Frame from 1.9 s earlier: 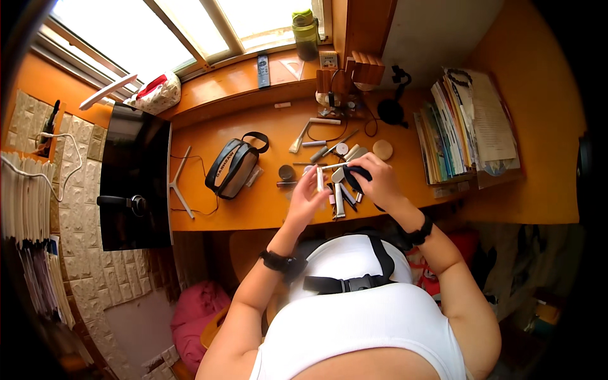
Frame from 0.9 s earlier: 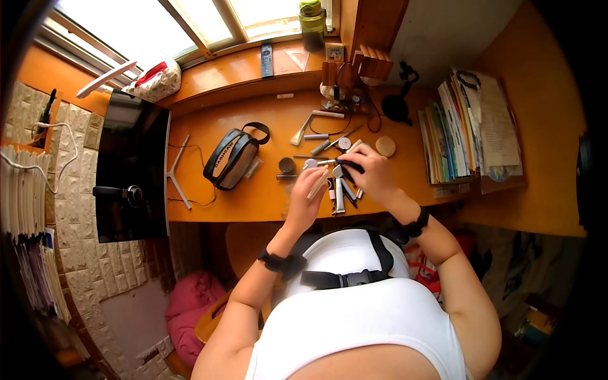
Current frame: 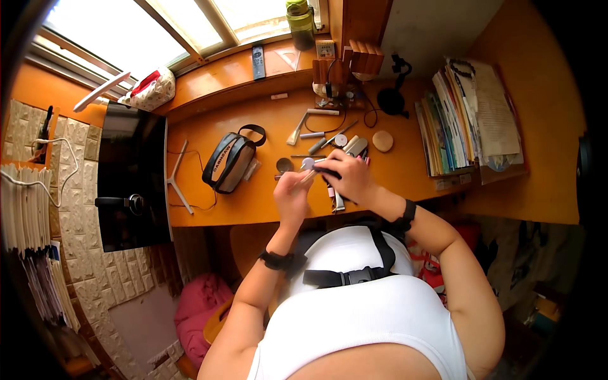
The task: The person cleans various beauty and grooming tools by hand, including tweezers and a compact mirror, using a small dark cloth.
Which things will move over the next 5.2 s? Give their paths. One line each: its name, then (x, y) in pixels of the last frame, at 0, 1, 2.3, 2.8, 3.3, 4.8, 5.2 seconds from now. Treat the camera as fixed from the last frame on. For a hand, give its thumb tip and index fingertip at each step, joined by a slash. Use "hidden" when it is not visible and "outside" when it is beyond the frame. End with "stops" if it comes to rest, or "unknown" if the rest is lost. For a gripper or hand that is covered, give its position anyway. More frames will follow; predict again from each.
small dark cloth: (328, 173) (325, 192) (329, 200) (374, 193) (393, 190) (407, 193) (342, 185)
square beige compact: (306, 178) (310, 184) (305, 189) (261, 200) (254, 190) stops
small dark bottle with pink cap: (331, 191) (331, 191) (331, 191) (331, 191) (331, 191) (309, 181) (313, 184)
left hand: (309, 179)/(304, 177) (303, 176)/(313, 174) (300, 184)/(306, 174) (256, 200)/(248, 191) (277, 182)/(277, 171) (310, 184)/(309, 181) (304, 173)/(317, 170)
right hand: (324, 175)/(319, 167) (325, 195)/(318, 187) (325, 204)/(322, 196) (373, 187)/(371, 181) (393, 182)/(393, 175) (407, 190)/(409, 177) (343, 183)/(340, 171)

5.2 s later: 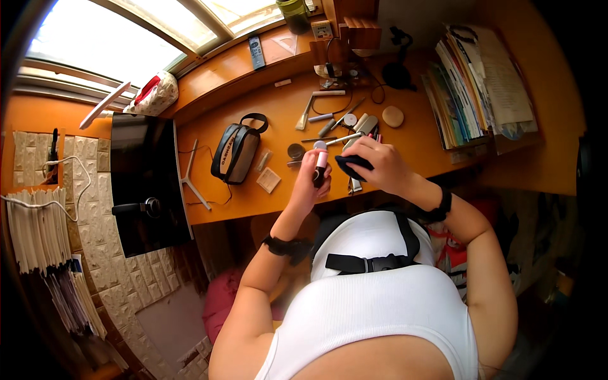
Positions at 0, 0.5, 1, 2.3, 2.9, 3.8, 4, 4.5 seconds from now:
small dark cloth: (352, 166) (346, 170) (357, 165) (346, 188) (345, 185) (361, 170) (358, 169) (343, 174)
small dark bottle with pink cap: (320, 168) (335, 165) (342, 167) (336, 171) (336, 169) (335, 176) (332, 176) (333, 170)
left hand: (313, 158)/(326, 153) (307, 149)/(339, 147) (326, 151)/(345, 150) (326, 150)/(340, 157) (330, 150)/(345, 156) (339, 178)/(342, 163) (336, 176)/(338, 161) (317, 152)/(343, 155)
right hand: (353, 163)/(349, 152) (342, 173)/(340, 165) (353, 160)/(350, 152) (343, 189)/(340, 184) (342, 187)/(340, 181) (354, 169)/(355, 160) (352, 170)/(352, 161) (338, 180)/(336, 171)

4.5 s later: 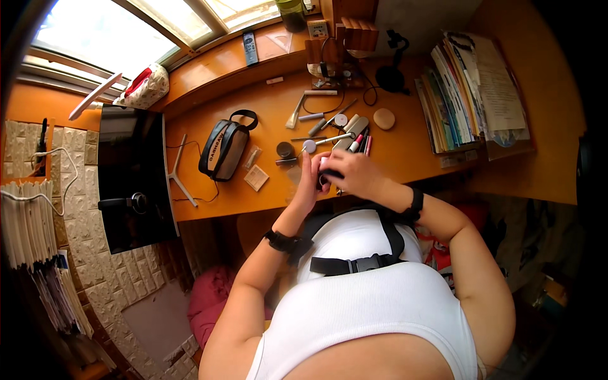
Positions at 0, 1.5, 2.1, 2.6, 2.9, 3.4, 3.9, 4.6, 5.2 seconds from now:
small dark cloth: (333, 174) (397, 171) (383, 175) (328, 182) (329, 183) (350, 172) (348, 167) (333, 167) (353, 160)
small dark bottle with pink cap: (323, 170) (262, 154) stops
dark brown cosmetic tube: (286, 161) (286, 161) (293, 181) (310, 160) (318, 160) (313, 163) (311, 165) (319, 159) (324, 162)
left hand: (307, 152)/(333, 156) (286, 167)/(284, 159) (296, 184)/(293, 174) (287, 145)/(315, 141) (293, 145)/(323, 143) (304, 149)/(320, 148) (306, 158)/(311, 142) (286, 147)/(324, 141) (313, 159)/(322, 146)
right hand: (328, 180)/(325, 171) (395, 164)/(395, 158) (382, 171)/(379, 161) (324, 181)/(319, 171) (326, 179)/(320, 170) (341, 172)/(336, 164) (341, 164)/(338, 156) (328, 169)/(324, 162) (348, 154)/(345, 145)

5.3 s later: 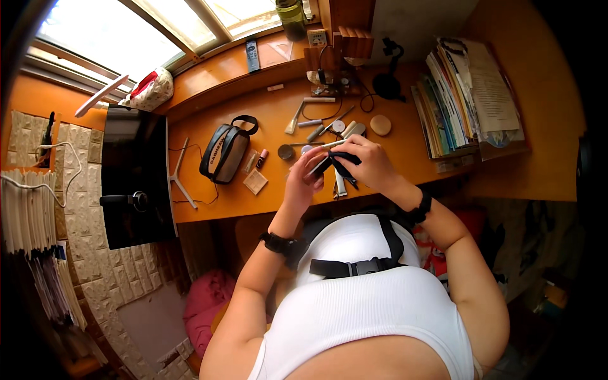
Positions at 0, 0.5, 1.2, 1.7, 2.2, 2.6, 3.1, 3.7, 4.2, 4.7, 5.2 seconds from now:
small dark cloth: (345, 162) (331, 161) (353, 159) (325, 181) (329, 164) (332, 175) (340, 165) (324, 178) (334, 169) (368, 166) (386, 175)
dark brown cosmetic tube: (320, 167) (316, 168) (303, 169) (315, 171) (313, 182) (313, 180) (300, 165) (305, 175) (311, 173) (267, 171) (268, 161)
left hand: (305, 156)/(320, 149) (286, 150)/(310, 147) (296, 157)/(309, 150) (295, 151)/(326, 155) (304, 160)/(320, 166) (325, 177)/(317, 177) (304, 164)/(308, 164) (296, 173)/(306, 170) (297, 170)/(305, 170) (266, 169)/(260, 165) (272, 166)/(267, 153)
right hand: (338, 159)/(335, 150) (324, 162)/(324, 154) (350, 156)/(347, 148) (318, 187)/(313, 177) (322, 162)/(321, 157) (328, 170)/(322, 162) (336, 161)/(332, 153) (331, 181)/(323, 175) (335, 176)/(327, 168) (365, 165)/(360, 158) (385, 172)/(384, 165)

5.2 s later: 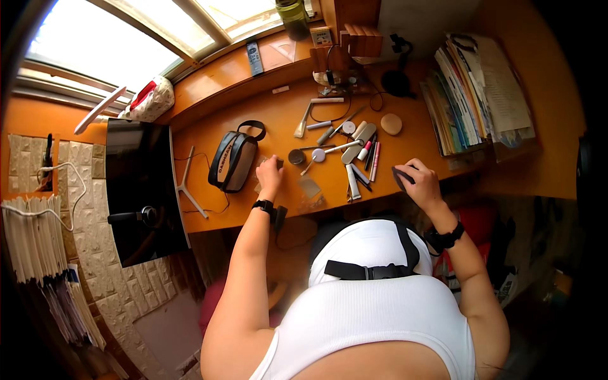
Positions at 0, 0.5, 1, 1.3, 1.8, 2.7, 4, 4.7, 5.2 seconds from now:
small dark cloth: (402, 178) (409, 183) (418, 191) (417, 194) (415, 187) (359, 170) (378, 169) (364, 165) (378, 132)
long white makeup pen: (342, 147) (342, 147) (355, 143) (342, 144) (331, 147) (335, 191) (358, 184) (356, 168) (373, 147)
left hand: (283, 169)/(277, 157) (327, 166)/(326, 159) (337, 154)/(337, 150) (325, 159)/(323, 158) (323, 161)/(319, 164) (339, 184)/(335, 181) (351, 181)/(348, 175) (353, 164)/(349, 163) (353, 166)/(348, 165)
right hand: (400, 174)/(399, 167) (407, 180)/(407, 173) (417, 187)/(418, 180) (417, 190)/(418, 183) (416, 186)/(416, 177) (355, 170)/(347, 161) (370, 173)/(368, 163) (357, 163)/(356, 156) (374, 133)/(373, 125)

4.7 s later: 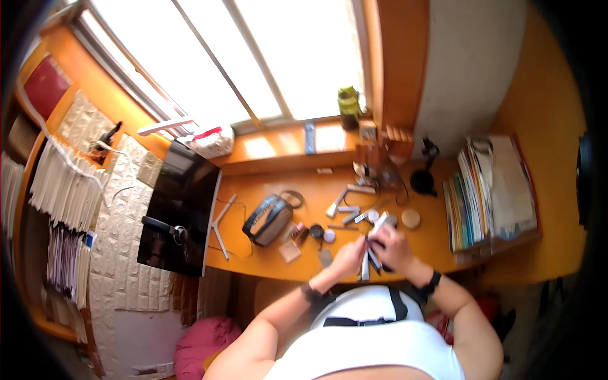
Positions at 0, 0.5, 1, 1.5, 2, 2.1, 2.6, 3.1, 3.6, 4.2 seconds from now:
small dark cloth: (376, 247) (393, 222) (395, 223) (385, 241) (372, 249) (364, 253) (378, 233) (395, 249) (415, 262) (416, 268)
long white makeup pen: (366, 245) (374, 232) (372, 234) (369, 244) (368, 239) (369, 236) (362, 240) (351, 253) (293, 236) (305, 226)
left hand: (368, 245)/(365, 244) (367, 247)/(363, 246) (357, 248)/(357, 245) (359, 252)/(356, 250) (357, 254)/(355, 251) (360, 253)/(358, 251) (356, 252)/(356, 253) (339, 268)/(338, 269) (289, 245)/(287, 248) (297, 237)/(295, 233)
right hand: (370, 244)/(370, 239) (389, 222)/(390, 215) (391, 221)/(391, 211) (382, 245)/(381, 236) (370, 251)/(369, 243) (363, 252)/(363, 245) (373, 236)/(372, 229) (392, 247)/(391, 241) (414, 258)/(413, 251) (416, 265)/(415, 258)

